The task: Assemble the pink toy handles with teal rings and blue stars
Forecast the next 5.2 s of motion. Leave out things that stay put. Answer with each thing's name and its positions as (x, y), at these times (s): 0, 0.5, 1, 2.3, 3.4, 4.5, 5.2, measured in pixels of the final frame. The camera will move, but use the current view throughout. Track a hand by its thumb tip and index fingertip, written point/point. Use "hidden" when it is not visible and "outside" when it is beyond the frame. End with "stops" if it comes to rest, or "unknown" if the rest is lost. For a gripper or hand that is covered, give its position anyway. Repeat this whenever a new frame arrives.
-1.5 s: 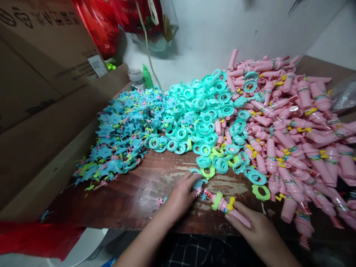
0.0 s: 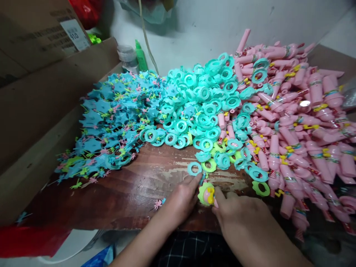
pink toy handle with green collar: (211, 196) (220, 184) (226, 190) stops
blue star topper: (162, 203) (162, 203) (162, 203) (162, 203) (162, 203) (182, 196) (185, 189)
teal ring: (194, 168) (194, 168) (185, 157) (175, 159) (193, 208) (201, 194) (201, 199)
pink toy handle: (221, 121) (221, 121) (224, 121) (175, 241) (214, 218) (213, 202) (214, 206)
left hand: (196, 193)/(205, 173) (181, 167)/(184, 154) (186, 165)/(189, 160) (171, 150)/(173, 145) (185, 193)/(183, 174) (188, 199)/(184, 176) (187, 195)/(189, 174)
right hand: (223, 205)/(217, 199) (221, 183)/(222, 167) (222, 118)/(226, 122) (178, 259)/(178, 248) (208, 228)/(208, 196) (210, 205)/(206, 190) (210, 212)/(204, 194)

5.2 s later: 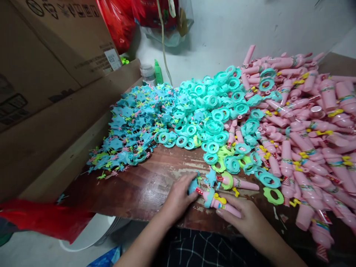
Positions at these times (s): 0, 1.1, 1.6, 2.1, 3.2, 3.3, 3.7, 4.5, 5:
blue star topper: (193, 188) (228, 187) hidden hidden hidden hidden hidden hidden hidden
teal ring: (209, 198) (233, 187) hidden hidden hidden hidden hidden hidden hidden
pink toy handle: (221, 205) (241, 194) hidden hidden hidden hidden hidden hidden hidden
green ring: (219, 166) (219, 166) (216, 161) (213, 169) (245, 219) (273, 246) (260, 218) (229, 188) (208, 189)
pink toy handle: hidden hidden hidden hidden (260, 173) (256, 172) (254, 174) (235, 199) (221, 205)
teal ring: hidden (269, 176) (269, 176) (269, 176) (285, 242) (282, 246) (291, 252) hidden hidden
left hand: (195, 193)/(198, 174) (200, 169)/(206, 166) (220, 170)/(220, 168) (222, 175)/(216, 175) (271, 230)/(269, 227) outside/(285, 263) (269, 233)/(277, 228) (237, 178)/(230, 167) (161, 145)/(154, 131)
right hand: (218, 209)/(212, 194) (251, 197)/(233, 176) unknown

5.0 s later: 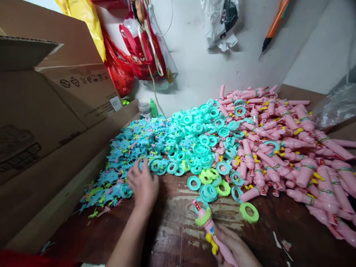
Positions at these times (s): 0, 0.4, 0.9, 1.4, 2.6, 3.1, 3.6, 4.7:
green ring: (204, 217) (200, 217) (197, 195) (211, 211) hidden (206, 206) stops
pink toy handle: (216, 236) (211, 236) (205, 202) (220, 218) hidden (220, 213) stops
blue star topper: hidden (127, 161) (181, 187) (190, 203) hidden (194, 201) stops
blue star topper: hidden (119, 170) (163, 221) stops
green ring: hidden hidden (186, 165) (186, 165) (186, 165) (183, 165) (182, 179) (190, 215)
pink toy handle: (250, 194) (250, 194) (250, 194) (250, 194) (250, 194) (250, 194) (271, 204) (205, 236)
left hand: (155, 174)/(150, 161) (132, 166)/(126, 160) (176, 198)/(181, 182) (193, 208)/(199, 205) (191, 212)/(200, 193) (181, 167)/(186, 168) (187, 185)/(181, 177) (191, 198)/(186, 178)
right hand: (212, 228)/(208, 234) (210, 229)/(208, 238) (203, 205)/(203, 196) (221, 228)/(218, 216) unknown

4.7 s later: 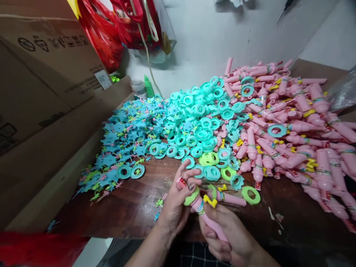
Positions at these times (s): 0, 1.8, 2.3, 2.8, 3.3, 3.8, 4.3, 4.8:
blue star topper: (160, 211) (185, 198) (192, 193) stops
green ring: (191, 197) (191, 203) (208, 201) stops
pink toy handle: (207, 216) (197, 203) (225, 210) stops
teal ring: (188, 162) (188, 162) (188, 162) (179, 161) (189, 175) (183, 210) (188, 194) (195, 209)
pink toy handle: hidden hidden hidden (245, 136) (203, 190) (198, 222) (203, 211) (207, 216)
blue star topper: hidden hidden hidden hidden hidden hidden (128, 151) (171, 200)
left hand: (193, 181)/(187, 162) (189, 205)/(192, 186) (186, 172)/(190, 157) (186, 164)/(182, 162) (176, 162)/(183, 154) (153, 156)/(146, 148) (138, 155)/(139, 145) (174, 202)/(174, 187)
right hand: (203, 205)/(198, 218) (197, 206)/(205, 209) (233, 203)/(223, 183) (251, 137)/(244, 131) (206, 198)/(202, 180) (197, 217)/(195, 229) (203, 205)/(201, 219) (205, 220)/(203, 215)

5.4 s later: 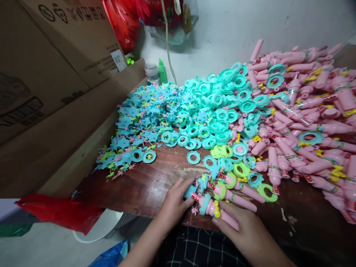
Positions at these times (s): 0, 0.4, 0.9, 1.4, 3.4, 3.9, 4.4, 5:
green ring: (230, 180) (230, 180) (230, 180) (230, 180) (243, 178) hidden hidden hidden
pink toy handle: (244, 188) (244, 188) (244, 188) (244, 188) (251, 187) hidden hidden hidden
blue star topper: (215, 171) (215, 171) (215, 171) (215, 171) (229, 165) hidden hidden hidden
blue star topper: (203, 182) (203, 182) (203, 182) (203, 182) (221, 188) hidden hidden hidden
green ring: (220, 191) (220, 191) (220, 191) (220, 191) (238, 191) hidden hidden hidden
pink toy handle: (236, 199) (236, 199) (236, 199) (236, 199) (252, 202) hidden hidden hidden
teal ring: (205, 204) (202, 201) (199, 197) (207, 207) (248, 216) hidden hidden hidden
pink toy handle: (218, 212) (214, 208) (212, 203) (218, 215) (253, 214) hidden hidden hidden
blue star topper: (190, 193) (191, 191) (187, 188) (189, 194) (233, 228) hidden hidden hidden
green ring: (267, 193) (267, 193) (267, 193) (267, 193) (267, 193) (263, 183) (259, 175) (242, 172)
right hand: (216, 216)/(214, 211) (213, 214)/(213, 208) (211, 208)/(210, 204) (213, 221)/(215, 221) (239, 197)/(241, 169) unknown

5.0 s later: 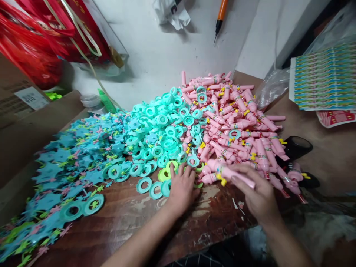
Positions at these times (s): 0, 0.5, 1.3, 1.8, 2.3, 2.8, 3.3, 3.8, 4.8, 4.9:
green ring: (197, 184) (173, 170) (167, 210) (161, 207) (168, 188) (183, 204) (190, 195) (186, 218) (175, 215) (175, 213)
pink toy handle: (231, 174) (211, 181) (175, 227) (170, 220) (176, 198) (192, 210) (196, 202) (196, 225) (175, 215) (175, 213)
blue star topper: hidden hidden hidden (91, 177) (153, 193) (155, 209) (150, 211) (168, 206) (166, 205) (165, 204)
teal ring: hidden hidden (96, 179) (96, 179) (125, 193) (110, 225) stops
left hand: (199, 188)/(197, 175) (174, 168)/(179, 159) (156, 200)/(153, 182) (104, 179)/(102, 168) (141, 201)/(147, 182) (150, 214)/(146, 189) (154, 214)/(146, 193) (169, 214)/(169, 194) stops
right hand: (234, 178)/(231, 169) (216, 188)/(213, 177) (175, 223)/(170, 235) (166, 224)/(169, 228) (173, 201)/(172, 197) (190, 218)/(189, 203) (195, 210)/(196, 197) (196, 234)/(190, 215) (178, 215)/(178, 213) (177, 212)/(179, 211)

